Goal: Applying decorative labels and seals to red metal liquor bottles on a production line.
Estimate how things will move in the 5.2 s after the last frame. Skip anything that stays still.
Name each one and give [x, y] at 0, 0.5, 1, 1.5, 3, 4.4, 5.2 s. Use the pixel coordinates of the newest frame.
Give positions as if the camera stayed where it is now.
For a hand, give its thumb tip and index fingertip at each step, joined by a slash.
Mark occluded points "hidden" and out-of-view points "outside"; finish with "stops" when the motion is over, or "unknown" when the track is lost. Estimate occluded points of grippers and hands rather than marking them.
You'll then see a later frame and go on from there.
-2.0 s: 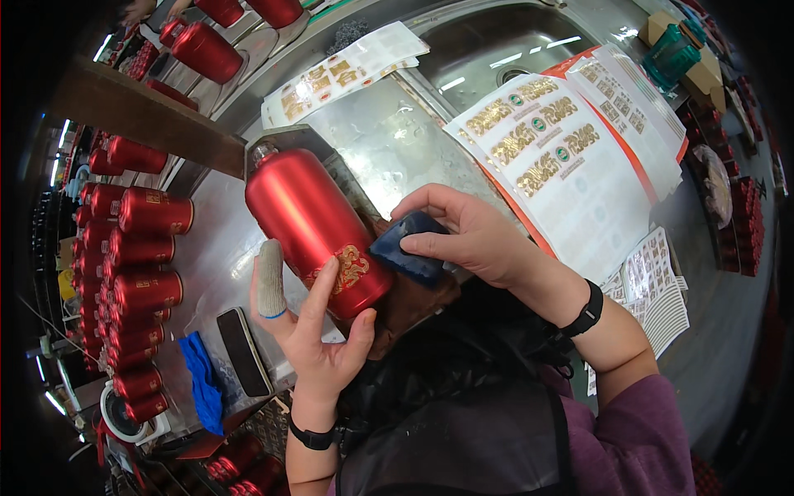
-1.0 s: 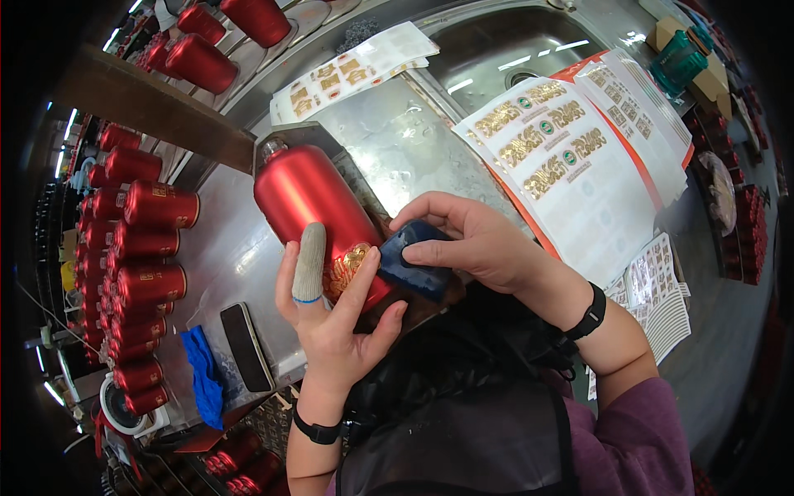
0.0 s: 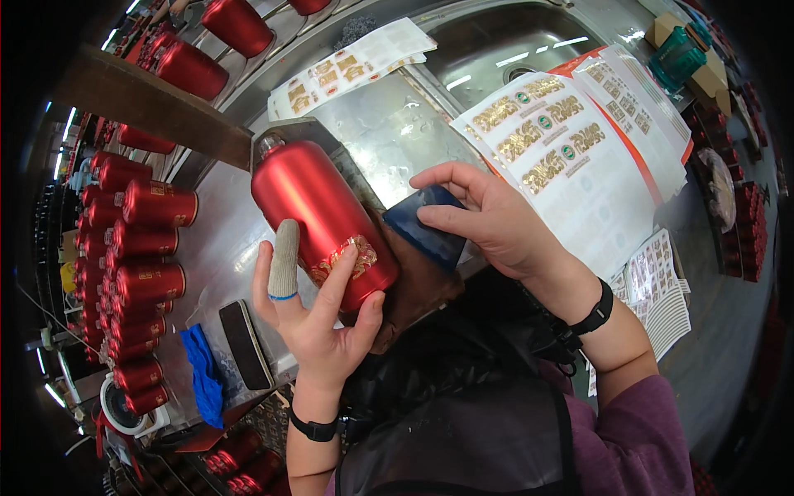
dark blue squeegee card: [428, 227] [388, 235] [404, 208] [411, 182] [434, 166] [421, 219] [451, 214]
left hand: [375, 290]/[350, 251] [371, 288]/[266, 232] [382, 289]/[263, 226] [380, 289]/[266, 225] [367, 293]/[273, 234] [389, 266]/[305, 222] [326, 273]/[301, 249]
right hand: [423, 211]/[412, 186] [384, 239]/[371, 195] [393, 214]/[393, 196] [401, 193]/[398, 173] [427, 178]/[419, 160] [398, 219]/[389, 199] [435, 200]/[426, 186]

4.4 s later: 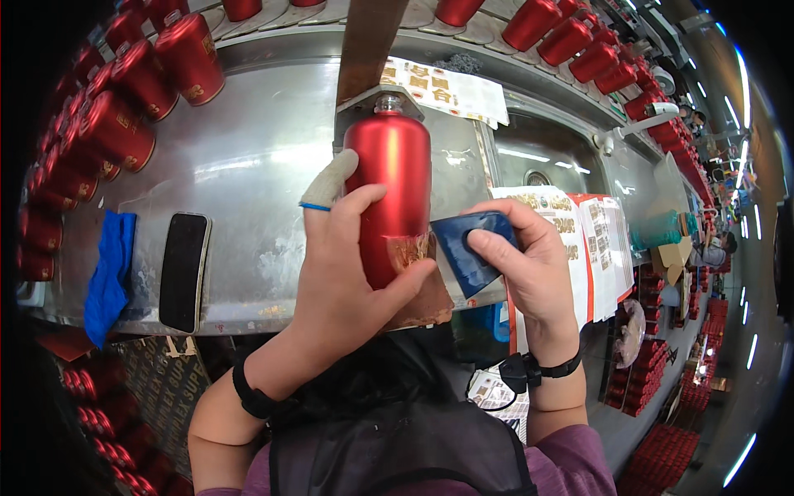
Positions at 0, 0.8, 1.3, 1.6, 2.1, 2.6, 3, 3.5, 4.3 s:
dark blue squeegee card: [473, 249] [478, 255] [470, 257] [466, 258] [467, 257] [466, 257] [469, 257] [466, 260] [461, 261]
left hand: [417, 270]/[383, 191] [357, 246]/[339, 209] [397, 234]/[336, 161] [410, 239]/[339, 152] [404, 222]/[334, 152] [405, 231]/[346, 148] [400, 242]/[339, 157] [391, 232]/[336, 158] [403, 301]/[334, 178]
right hand: [468, 240]/[461, 220] [481, 240]/[473, 225] [473, 243]/[465, 230] [469, 248]/[462, 234] [472, 248]/[464, 232] [470, 248]/[460, 234] [475, 245]/[464, 232] [470, 249]/[460, 235] [459, 268]/[462, 250]

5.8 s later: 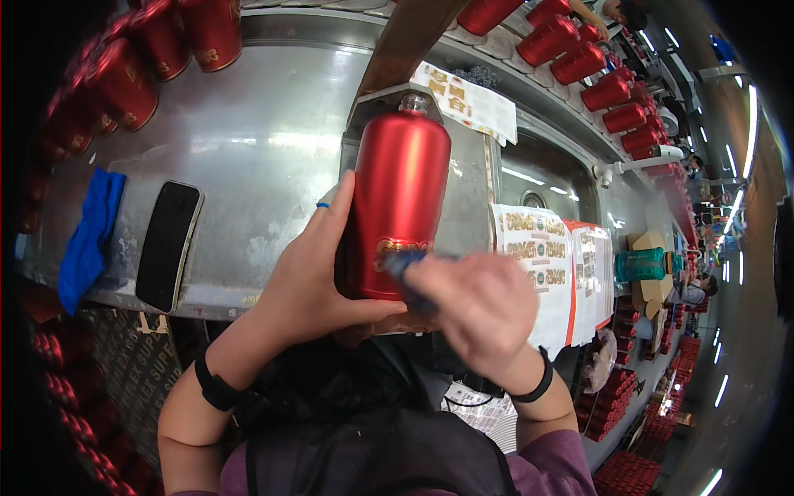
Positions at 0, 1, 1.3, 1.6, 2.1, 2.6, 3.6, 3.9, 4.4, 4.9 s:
red metal liquor bottle: [399, 198] [394, 198] [385, 202] [386, 199] [383, 197] [390, 199] [402, 198] [403, 199] [405, 198] [378, 194]
dark blue squeegee card: [409, 275] [403, 319] [461, 280] [415, 322] [416, 268] [412, 289] [442, 264] [438, 288] [441, 267] [566, 304]
left hand: [387, 305]/[346, 167] [387, 284]/[367, 166] [385, 289]/[346, 164] [382, 291]/[348, 166] [380, 290]/[348, 164] [384, 288]/[350, 162] [383, 284]/[356, 159] [393, 289]/[363, 162] [389, 288]/[368, 172] [362, 301]/[394, 260]
right hand: [428, 304]/[422, 267] [430, 340]/[414, 326] [461, 300]/[461, 271] [435, 336]/[422, 321] [442, 296]/[434, 269] [448, 293]/[435, 270] [450, 290]/[435, 266] [440, 296]/[430, 272] [436, 299]/[426, 272] [584, 296]/[576, 282]

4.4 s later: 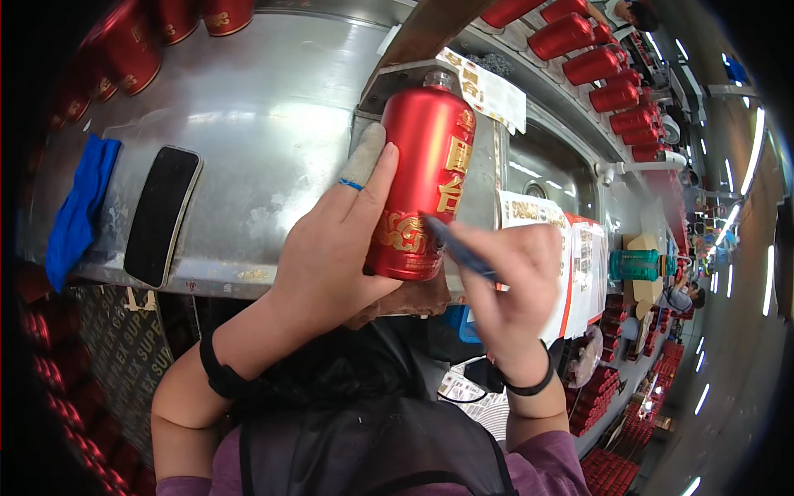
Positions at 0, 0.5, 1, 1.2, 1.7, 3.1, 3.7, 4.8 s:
red metal liquor bottle: [421, 177] [392, 171] [375, 157] [377, 157] [379, 161] [420, 168] stops
dark blue squeegee card: [459, 248] [564, 297] [578, 336] [577, 329] hidden hidden [478, 319] [461, 322]
thin gold strip decal: hidden hidden hidden hidden [592, 309] [490, 319] [416, 270] [396, 270]
left hand: [399, 267]/[391, 146] [370, 280]/[409, 239] [354, 267]/[389, 238] [326, 273]/[369, 248] [317, 274]/[351, 246] [467, 339]/[497, 303] [402, 280]/[412, 257] [365, 269]/[353, 264]
right hand: [450, 281]/[445, 252] [582, 290]/[574, 276] [594, 317]/[584, 324] [592, 306]/[582, 312] [593, 313]/[593, 319] [508, 343]/[521, 327] [436, 292]/[433, 281] [425, 276]/[432, 278]

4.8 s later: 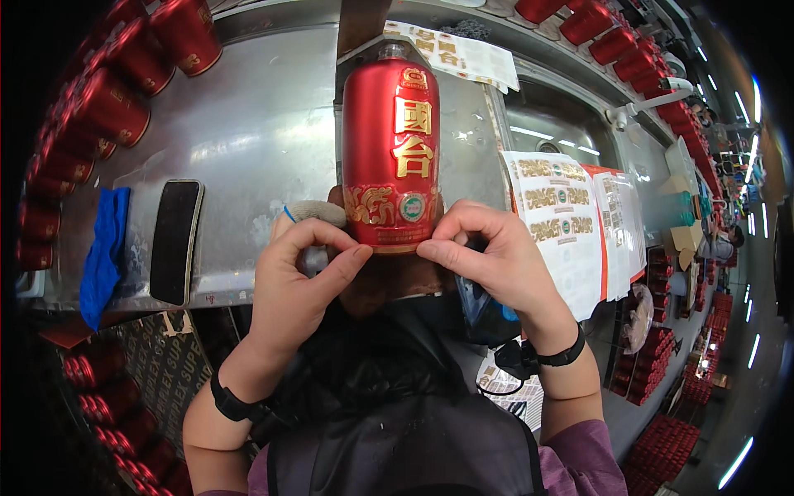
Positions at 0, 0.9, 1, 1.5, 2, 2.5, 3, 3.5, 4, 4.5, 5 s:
dark blue squeegee card: [473, 295] [479, 286] [479, 285] [478, 282] [477, 278] [478, 278] [479, 277] [476, 277] [477, 277] [477, 276] [483, 280]
thin gold strip decal: [395, 250] [400, 247] [402, 247] [412, 248] [423, 246] [410, 246] [415, 244] [414, 244] [423, 243] [419, 240] [412, 245]
left hand: [363, 255]/[351, 252] [377, 256]/[349, 181] [380, 253]/[350, 178] [386, 261]/[348, 176] [385, 249]/[349, 174] [380, 255]/[352, 181] [373, 266]/[349, 210] [379, 254]/[346, 222] [390, 249]/[347, 211] unknown

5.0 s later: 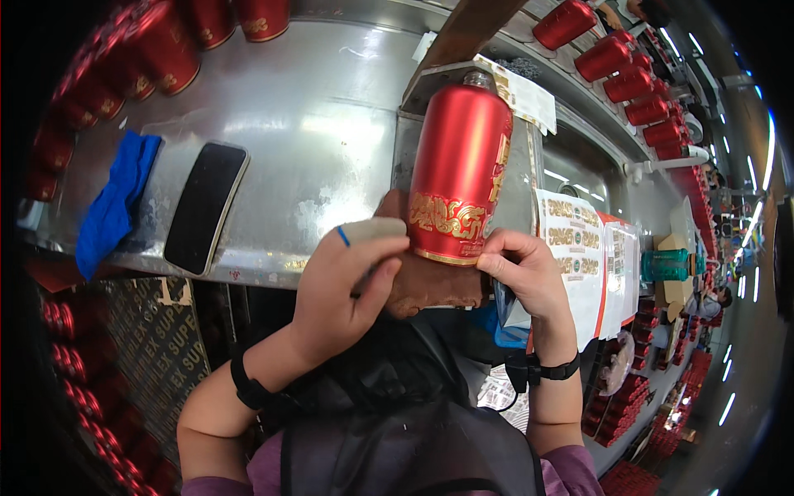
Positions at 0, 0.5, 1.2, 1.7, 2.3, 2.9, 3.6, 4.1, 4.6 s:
red metal liquor bottle: [459, 171] [455, 165] [450, 160] [440, 167] [432, 165] [443, 165] stops
dark blue squeegee card: [506, 301] [494, 300] [480, 309] hidden hidden hidden hidden hidden hidden
thin gold strip decal: [447, 259] [447, 259] [429, 256] [433, 258] [420, 258] [427, 258] stops
left hand: [388, 259]/[398, 238] [396, 285]/[430, 274] [436, 268]/[485, 219] [422, 267]/[437, 168] [393, 274]/[393, 193] [390, 286]/[419, 282] [412, 258]/[423, 173] [388, 285]/[417, 276] [427, 254]/[468, 199]
right hand: [474, 259]/[480, 262] [463, 257]/[466, 262] [452, 266]/[457, 261] [471, 269]/[479, 267] [455, 262]/[462, 258] [453, 264]/[458, 260] [460, 267]/[467, 265] [455, 263]/[462, 257] [456, 263]/[461, 259]

